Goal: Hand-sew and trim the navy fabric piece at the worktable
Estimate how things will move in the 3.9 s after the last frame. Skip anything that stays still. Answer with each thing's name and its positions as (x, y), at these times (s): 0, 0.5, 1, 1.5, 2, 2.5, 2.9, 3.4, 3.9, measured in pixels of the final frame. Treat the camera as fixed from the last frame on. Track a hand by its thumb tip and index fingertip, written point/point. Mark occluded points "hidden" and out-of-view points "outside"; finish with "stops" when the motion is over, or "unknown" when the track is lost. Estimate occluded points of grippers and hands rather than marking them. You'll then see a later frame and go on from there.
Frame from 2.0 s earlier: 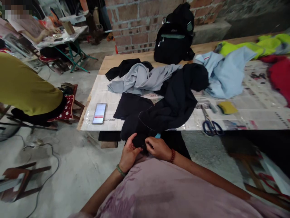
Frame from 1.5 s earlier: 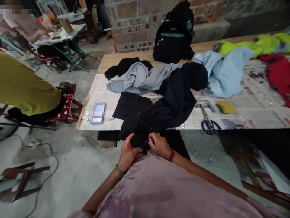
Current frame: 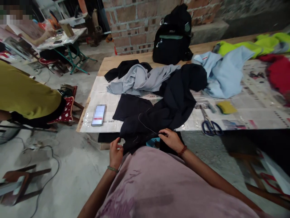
left hand: (123, 146)/(120, 138) (147, 139)/(147, 130) (143, 136)/(144, 129) (150, 142)/(150, 142) (150, 142)/(150, 142) (149, 143)/(153, 143) (150, 143)/(154, 144) (151, 143)/(154, 143) (151, 143)/(155, 145)
right hand: (159, 134)/(158, 133) (159, 134)/(158, 134) (158, 143)/(156, 143) (154, 142)/(150, 143) (152, 142)/(152, 144) (154, 143)/(154, 145) (156, 143)/(157, 145) stops

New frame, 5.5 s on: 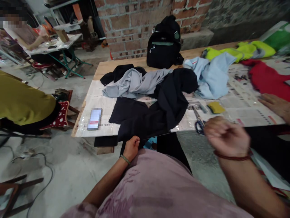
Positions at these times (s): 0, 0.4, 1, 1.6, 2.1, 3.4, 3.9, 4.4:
navy fabric garment: (164, 112) (163, 109) (161, 105) (161, 105) (161, 105) (161, 105) (161, 105) (157, 104)
left hand: (138, 141)/(140, 141) (131, 109)/(132, 108) (159, 136)/(169, 141) (107, 158)/(108, 159) (121, 160)/(119, 158) unknown
right hand: (227, 123)/(232, 128) (259, 129)/(270, 136) (172, 133)/(172, 134) (173, 143)/(174, 143) (172, 146)/(171, 145) (170, 143)/(169, 142) (173, 131)/(173, 131) unknown

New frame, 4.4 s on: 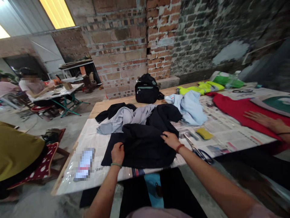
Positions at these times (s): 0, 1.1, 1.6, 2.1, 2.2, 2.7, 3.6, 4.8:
navy fabric garment: (152, 138) (154, 140) (151, 127) (153, 127) (160, 134) stops
blue-handled scissors: (198, 152) (198, 152) (198, 152) (198, 152) (198, 152) (198, 152) (198, 152) (206, 175)
left hand: (123, 145)/(123, 144) (129, 172)/(131, 168) (105, 127)/(105, 128) (101, 115)/(97, 115) (108, 128)/(105, 125) (116, 168)/(116, 166) (147, 178)/(151, 169) (152, 171)/(154, 173)

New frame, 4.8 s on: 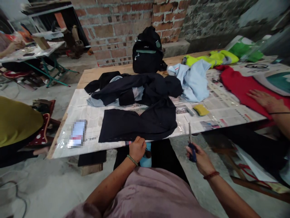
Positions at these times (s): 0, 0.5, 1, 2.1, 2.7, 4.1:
blue-handled scissors: (191, 145) (173, 155) (164, 152) (168, 149) stops
left hand: (143, 141)/(144, 143) (140, 142)/(142, 141) (149, 161)/(151, 160) (139, 138)/(139, 139) (143, 140)/(144, 142) (141, 139)/(142, 140)
right hand: (187, 147)/(188, 142) (170, 159)/(168, 155) (163, 154)/(161, 150) (166, 149)/(161, 149) stops

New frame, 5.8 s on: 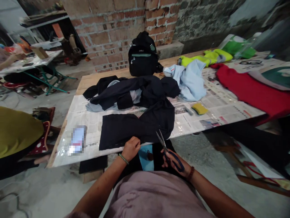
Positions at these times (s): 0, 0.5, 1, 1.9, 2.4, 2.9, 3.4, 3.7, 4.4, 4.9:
blue-handled scissors: (167, 151) (166, 160) (165, 154) (165, 146) (165, 147) (165, 154) (155, 155) (154, 152) (179, 143) (190, 123)
left hand: (138, 142)/(141, 144) (145, 149)/(146, 141) (141, 135)/(143, 132) (141, 134)/(146, 132) (141, 135)/(143, 135) (137, 135)/(140, 135) (138, 135)/(141, 135) (139, 136)/(141, 136) (135, 133)/(136, 132) (137, 132)/(138, 133)
right hand: (167, 153)/(162, 152) (167, 163)/(162, 162) (165, 156)/(160, 154) (165, 147)/(160, 146) (165, 148)/(160, 147) (165, 156)/(159, 154) (158, 155)/(152, 158) (156, 152)/(150, 156) (175, 143)/(176, 142) (189, 125)/(192, 123)

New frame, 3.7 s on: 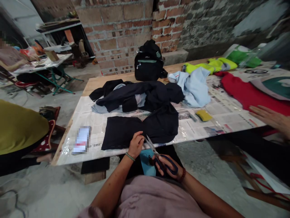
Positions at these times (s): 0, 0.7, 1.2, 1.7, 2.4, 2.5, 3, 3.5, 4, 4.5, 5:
blue-handled scissors: (158, 156) (183, 149) (194, 129) (191, 126) stops
left hand: (142, 139)/(145, 139) (139, 135)/(140, 135) (141, 135)/(142, 136) (139, 138)/(140, 138) (110, 190)/(111, 193) (114, 180)/(115, 183) (141, 145)/(142, 141) (137, 159)/(141, 158) (134, 150)/(134, 150) (134, 147)/(135, 148) (130, 153)/(131, 155)
right hand: (159, 156)/(153, 159) (179, 148)/(180, 147) (193, 131)/(196, 129) (177, 130)/(176, 128) (152, 136)/(151, 134) stops

